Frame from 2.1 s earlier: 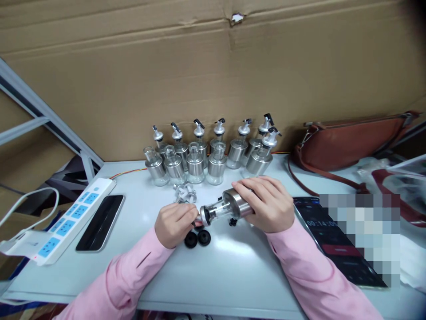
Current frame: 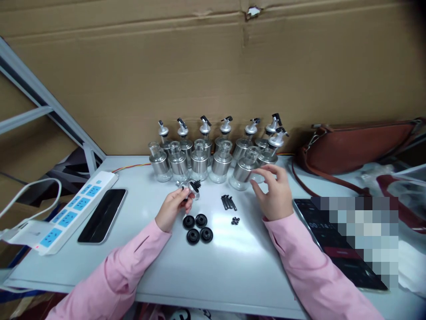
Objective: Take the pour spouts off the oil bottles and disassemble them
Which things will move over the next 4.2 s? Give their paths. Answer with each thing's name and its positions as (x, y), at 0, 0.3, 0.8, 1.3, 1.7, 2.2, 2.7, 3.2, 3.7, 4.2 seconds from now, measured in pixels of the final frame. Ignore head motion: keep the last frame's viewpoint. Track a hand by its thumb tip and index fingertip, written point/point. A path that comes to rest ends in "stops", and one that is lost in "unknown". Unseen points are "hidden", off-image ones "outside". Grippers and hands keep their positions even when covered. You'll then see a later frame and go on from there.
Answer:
silver pour spout: (190, 188) (194, 193) (205, 230) (205, 245) (208, 228) (208, 236) (201, 224) stops
black spout lever: (193, 202) (197, 208) (203, 218) (203, 219) (211, 217) (236, 206) (243, 199) (239, 200) (241, 206) (233, 203)
small black spout cap: hidden hidden hidden hidden (208, 209) (215, 225) (201, 209) stops
black ribbed stopper: (196, 186) (201, 192) (211, 237) (210, 256) (203, 235) hidden hidden hidden hidden hidden
left hand: (190, 189)/(193, 198) (194, 191)/(192, 204) (203, 218)/(190, 233) (208, 234)/(197, 238) (217, 240)/(204, 231) (205, 239)/(205, 231) (210, 235)/(198, 228) stops
right hand: (251, 179)/(250, 174) (248, 181)/(243, 175) (212, 229)/(205, 218) (211, 233)/(207, 232) (214, 224)/(213, 216) (240, 204)/(232, 212) (248, 195)/(247, 197) (243, 199)/(246, 206) (246, 203)/(240, 207) (236, 210)/(228, 204)

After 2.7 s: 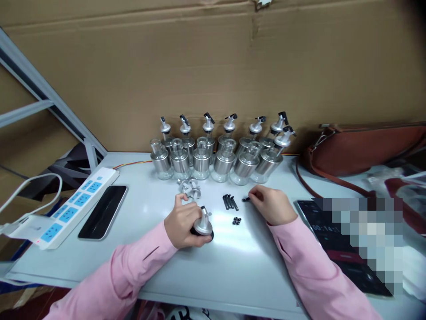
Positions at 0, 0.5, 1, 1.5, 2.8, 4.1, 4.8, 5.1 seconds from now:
black spout lever: (246, 199) (241, 200) (243, 205) (234, 202) (231, 200) hidden (231, 199) (232, 199)
right hand: (251, 195)/(249, 197) (245, 198)/(248, 206) (248, 203)/(242, 206) (238, 210)/(230, 204) (234, 206)/(225, 201) (223, 210)/(219, 205) (233, 208)/(226, 207) (233, 207)/(227, 207)

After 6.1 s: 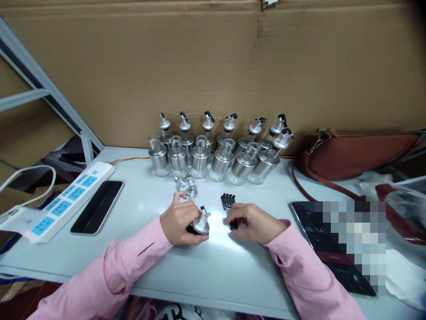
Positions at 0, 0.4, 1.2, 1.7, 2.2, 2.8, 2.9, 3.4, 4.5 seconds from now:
small black spout cap: (202, 208) (206, 211) (215, 217) (214, 218) (214, 218) (216, 219) (217, 219) (218, 221) (233, 214)
left hand: (210, 233)/(198, 224) (210, 238)/(199, 226) (199, 230)/(211, 215) (205, 221)/(208, 215) (206, 222)/(208, 215) (208, 224)/(210, 217) (208, 225)/(210, 217) (210, 226)/(212, 219) (204, 218)/(207, 213)
right hand: (234, 232)/(225, 225) (222, 220)/(212, 208) (217, 218)/(215, 219) (216, 219)/(215, 224) (216, 219)/(215, 223) (219, 219)/(216, 227) (219, 218)/(217, 228) (217, 217)/(223, 230) (234, 214)/(231, 219)

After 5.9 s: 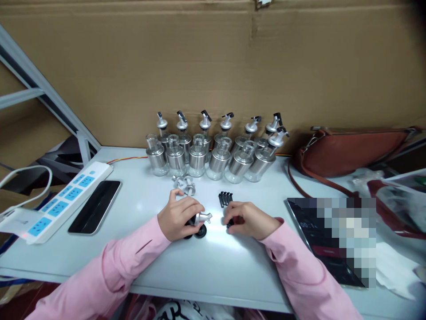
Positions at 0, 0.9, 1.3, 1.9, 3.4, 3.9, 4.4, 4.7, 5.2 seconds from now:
silver pour spout: (202, 218) (202, 218) (202, 219) (202, 218) (206, 226) (204, 219) (208, 215) (207, 217) (205, 226)
black ribbed stopper: (192, 220) (193, 220) (193, 220) (193, 220) hidden hidden (218, 216) (218, 216) (216, 227)
left hand: (202, 217)/(204, 211) (203, 218)/(205, 213) (202, 218)/(204, 212) (202, 218)/(204, 212) (211, 250)/(213, 215) (210, 235)/(207, 207) (205, 219)/(207, 205) (203, 223)/(204, 211) (194, 228)/(193, 219)
right hand: (229, 232)/(223, 228) (236, 230)/(226, 221) (235, 228)/(224, 223) (231, 229)/(222, 227) (210, 238)/(211, 234) (208, 226)/(208, 224) (215, 216)/(217, 222) (214, 215)/(219, 227) (210, 228)/(213, 235)

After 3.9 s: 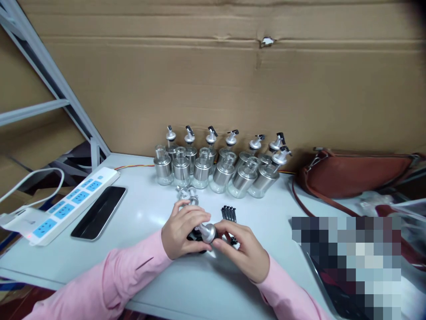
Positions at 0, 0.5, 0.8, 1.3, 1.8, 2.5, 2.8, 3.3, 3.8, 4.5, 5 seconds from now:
silver pour spout: (207, 232) (211, 229) (210, 230) (208, 240) (206, 236) (172, 190) (171, 195) (170, 194) (171, 196) stops
black ribbed stopper: hidden (221, 231) (221, 231) (218, 242) (216, 241) (232, 224) (229, 225) (215, 226) (210, 236) stops
left hand: (213, 250)/(211, 220) (208, 233)/(210, 218) (206, 237)/(206, 224) (198, 241)/(195, 232) (200, 227)/(186, 235) (164, 187)/(165, 197) (166, 191)/(168, 193) (174, 196)/(170, 196) (167, 201)/(174, 193) (163, 201)/(173, 190) (170, 200)/(177, 194)
right hand: (211, 240)/(211, 238) (218, 230)/(220, 237) (217, 228)/(221, 242) (213, 242)/(215, 251) (215, 245)/(213, 239) (239, 229)/(234, 223) (235, 229)/(229, 222) (222, 231)/(217, 228) (219, 235)/(211, 238) (230, 217)/(229, 203) (247, 186)/(289, 170)

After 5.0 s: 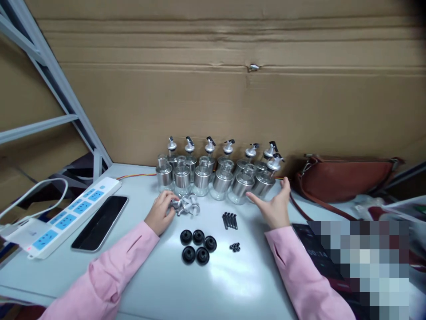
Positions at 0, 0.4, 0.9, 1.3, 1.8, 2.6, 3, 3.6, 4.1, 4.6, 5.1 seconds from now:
glass oil bottle with steel sleeve: (262, 184) (262, 183) (257, 194) (250, 208) (252, 212) (254, 213) (274, 191) (265, 187) (262, 183) stops
silver pour spout with black lever and stopper: (274, 163) (275, 162) (252, 189) (223, 222) (229, 240) (231, 243) (212, 234) (214, 235) (209, 237) (209, 232) (213, 224)
left hand: (172, 208)/(179, 202) (173, 207)/(179, 202) (179, 209)/(181, 202) (206, 218)/(220, 254) (228, 248)/(217, 269) (229, 257)/(214, 269) (212, 244)/(203, 256) (199, 235)/(215, 220) (202, 247)/(197, 255) (212, 243)/(203, 249) (207, 236)/(201, 221)

